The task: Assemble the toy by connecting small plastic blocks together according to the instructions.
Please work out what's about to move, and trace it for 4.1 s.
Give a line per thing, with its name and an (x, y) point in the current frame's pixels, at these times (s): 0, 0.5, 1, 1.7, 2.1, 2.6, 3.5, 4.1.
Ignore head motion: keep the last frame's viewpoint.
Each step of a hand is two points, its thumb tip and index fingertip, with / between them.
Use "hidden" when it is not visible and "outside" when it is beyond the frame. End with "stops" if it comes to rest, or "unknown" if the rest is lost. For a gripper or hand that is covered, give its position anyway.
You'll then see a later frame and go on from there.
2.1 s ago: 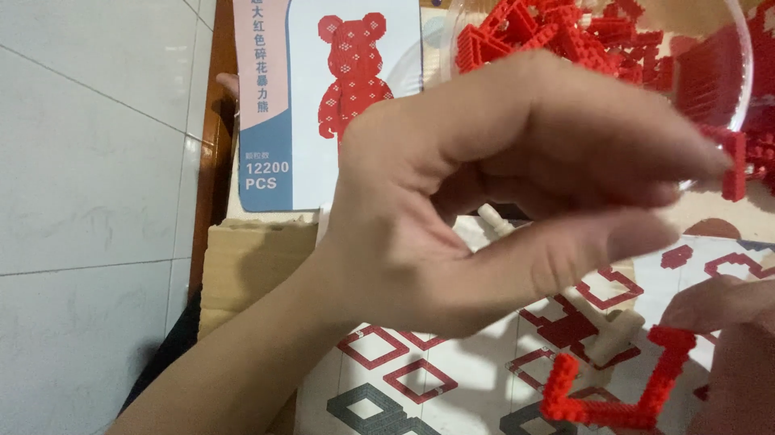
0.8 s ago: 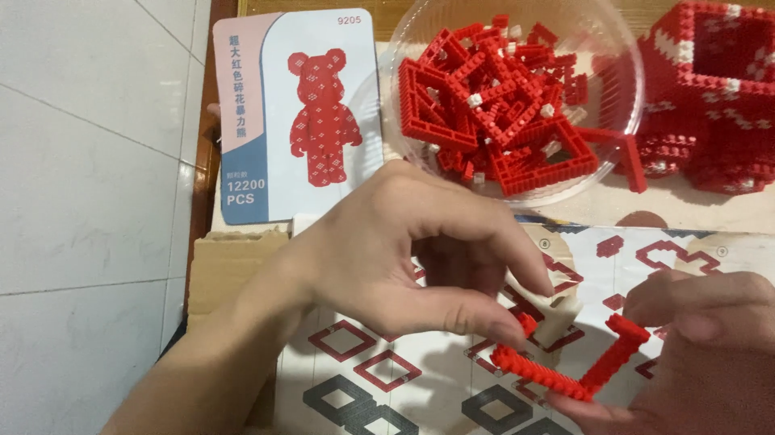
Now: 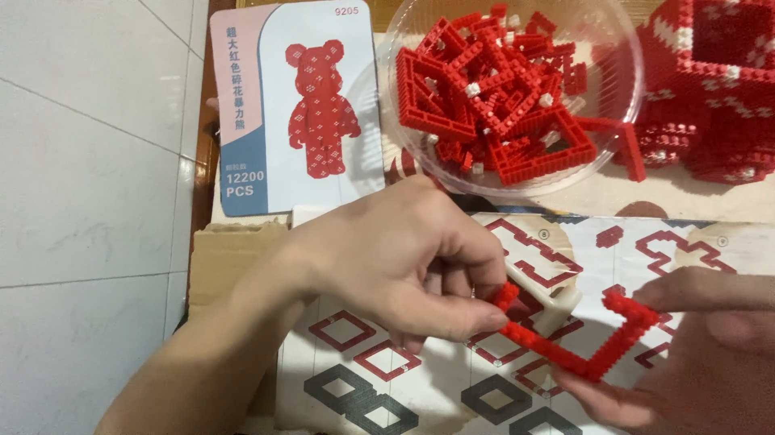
red C-shaped block frame: (575, 338) (613, 299) (616, 293) (611, 293) (613, 351) (583, 319) (560, 387) (572, 380)
left hand: (488, 316)/(472, 318) (523, 323)/(500, 330) (531, 310)/(527, 308) (528, 290)/(527, 287) (532, 306)/(543, 307) (502, 372)/(519, 355) (507, 354)/(504, 351) (496, 370)/(503, 365)
right hand: (673, 311)/(581, 289) (598, 343)/(704, 125) (672, 248)/(624, 222) (591, 375)/(724, 251) (658, 406)/(615, 267) (605, 277)/(572, 256) outside/(598, 297) outside/(570, 312)

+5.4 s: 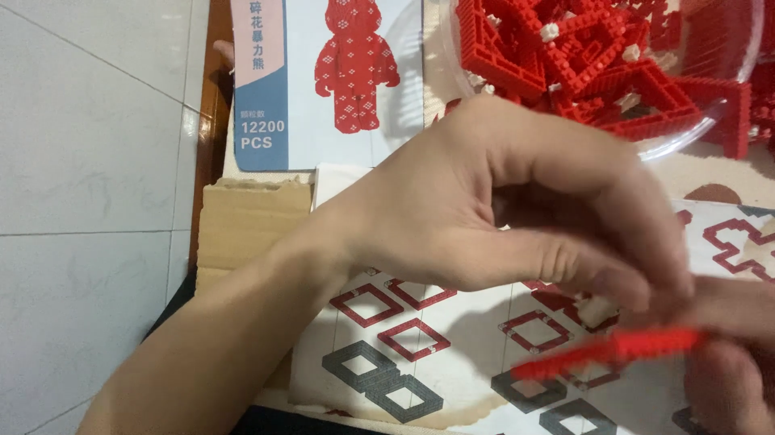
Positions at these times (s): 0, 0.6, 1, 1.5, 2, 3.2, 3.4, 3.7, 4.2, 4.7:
red C-shaped block frame: (612, 350) (725, 345) (687, 304) (661, 292) (665, 282) (679, 362) (677, 360) (682, 341) (671, 330) (674, 315)
small red brick: hidden (670, 336) hidden hidden hidden (763, 328) (757, 326) (748, 301) (733, 287) hidden
left hand: (607, 303)/(647, 270) (640, 333)/(696, 314) (695, 307)/(710, 290) (733, 246)/(743, 228) (714, 260)/(731, 243) outside (772, 339)/outside (746, 319)/(774, 275) (729, 298)/(752, 266) (739, 294)/(709, 254)
right hand: (703, 338)/(615, 352) outside/(736, 241) (671, 262)/(686, 236) (674, 256)/(669, 205) (665, 252)/(666, 187) (719, 341)/outside (713, 336)/outside (701, 301)/outside (703, 267)/outside (694, 275)/outside

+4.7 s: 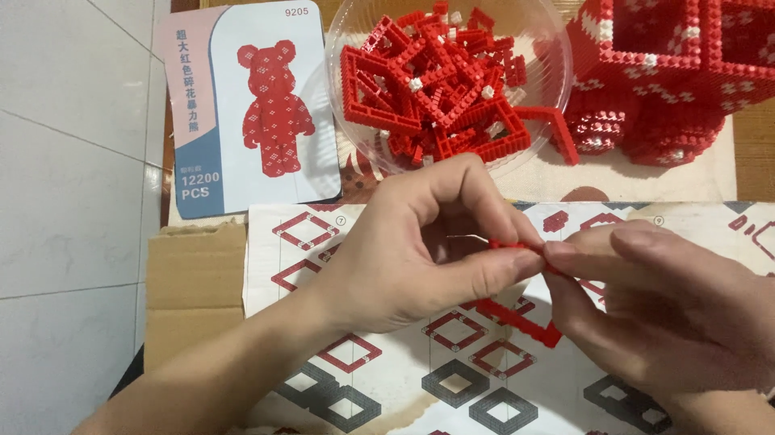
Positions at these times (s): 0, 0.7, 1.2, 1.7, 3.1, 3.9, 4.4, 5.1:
red C-shaped block frame: (515, 294) (507, 275) (508, 287) (504, 289) (527, 258) (488, 265) (538, 268) (513, 272)
left hand: (531, 268)/(509, 241) (521, 271)/(458, 238) (523, 278)/(475, 240) (513, 265)/(462, 240) (503, 255)/(538, 176) (485, 244)/(524, 187) (505, 262)/(530, 189) (504, 348)/(549, 158)
right hand: (554, 262)/(632, 218) (525, 264)/(632, 208) (525, 263)/(616, 228) (521, 257)/(606, 213) (511, 344)/(561, 296) (546, 374)/(583, 220) (599, 246)/(610, 231) (568, 256)/(629, 220)

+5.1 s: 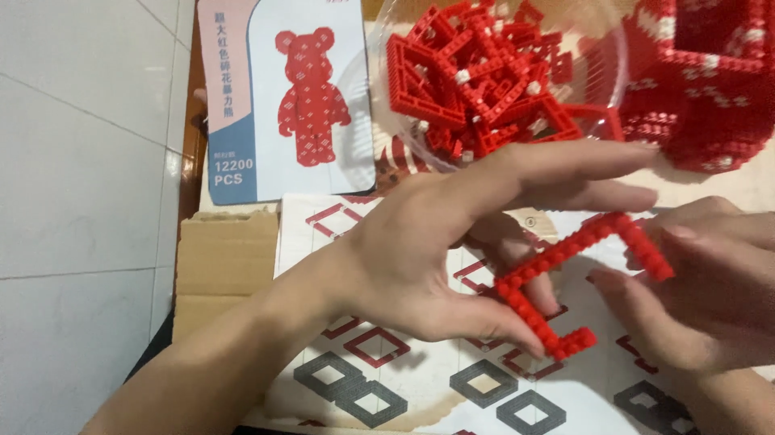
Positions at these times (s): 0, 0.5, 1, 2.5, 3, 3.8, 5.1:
red C-shaped block frame: (575, 275) (464, 169) (368, 35) (471, 110) hidden hidden (484, 137)
red rectangular block frame with white brick: (488, 73) (488, 73) (488, 73) (720, 123) (572, 147) (567, 144) hidden
left hand: (561, 355)/(623, 158) (520, 251)/(470, 46) (442, 129)/outside (503, 167)/(461, 33) (525, 176)/(535, 148) (511, 145)/(539, 124) (428, 59)/(441, 24)
right hand: (606, 261)/(680, 227) (714, 210)/(763, 187) (558, 124)/(523, 119) outside (607, 201)/(652, 47) (585, 143)/(586, 132) (468, 135)/(486, 119)

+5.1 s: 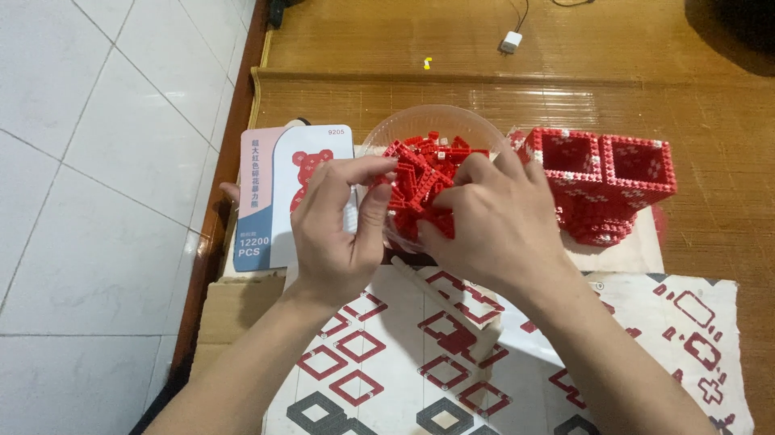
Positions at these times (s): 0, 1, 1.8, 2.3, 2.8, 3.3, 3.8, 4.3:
red C-shaped block frame: (434, 222) (450, 243) (520, 250) (538, 298) (504, 229) (494, 215) (491, 210) (486, 208)
small red brick: (383, 179) (425, 236) (455, 263) (472, 319) (460, 284) (461, 268) (455, 264) (454, 256)
left hand: (383, 184)/(389, 167) (424, 260)/(415, 251) (443, 273)/(442, 268) (464, 312)/(465, 303) (449, 295)/(446, 277) (450, 283)/(450, 264) (444, 273)/(444, 262) (444, 266)/(443, 255)
right hand: (422, 222)/(436, 211) (445, 282)/(429, 230) (465, 281)/(461, 198) (489, 351)/(494, 244) (502, 281)/(510, 217) (494, 265)/(511, 208) (489, 253)/(504, 203) (486, 250)/(511, 214)

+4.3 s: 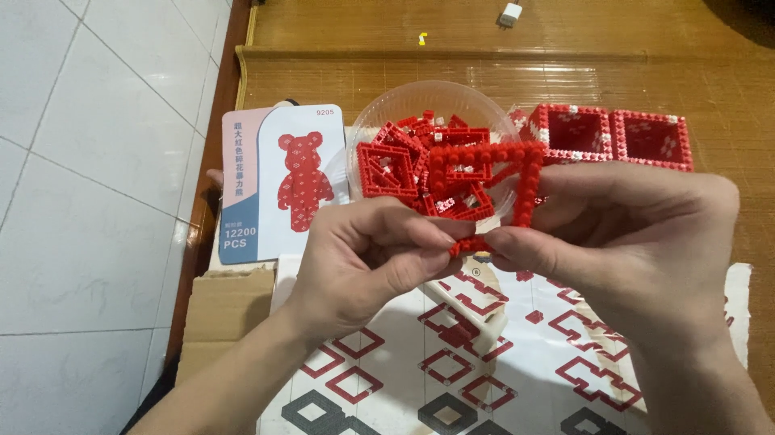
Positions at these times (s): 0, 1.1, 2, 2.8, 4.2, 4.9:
red C-shaped block frame: (492, 193) (476, 188) (448, 277) (452, 248) (474, 272) (487, 286)
small red brick: (457, 249) (435, 224) hidden hidden hidden hidden
left hand: (445, 260)/(444, 248) (427, 236)/(420, 224) (418, 219)/(421, 179) (447, 303)/(418, 161) (446, 321)/(432, 201) (450, 322)/(436, 232)
right hand: (492, 241)/(519, 200) (464, 241)/(473, 200) (505, 308)/(498, 254) (504, 345)/(504, 189) (547, 292)/(531, 239) (570, 287)/(543, 262)

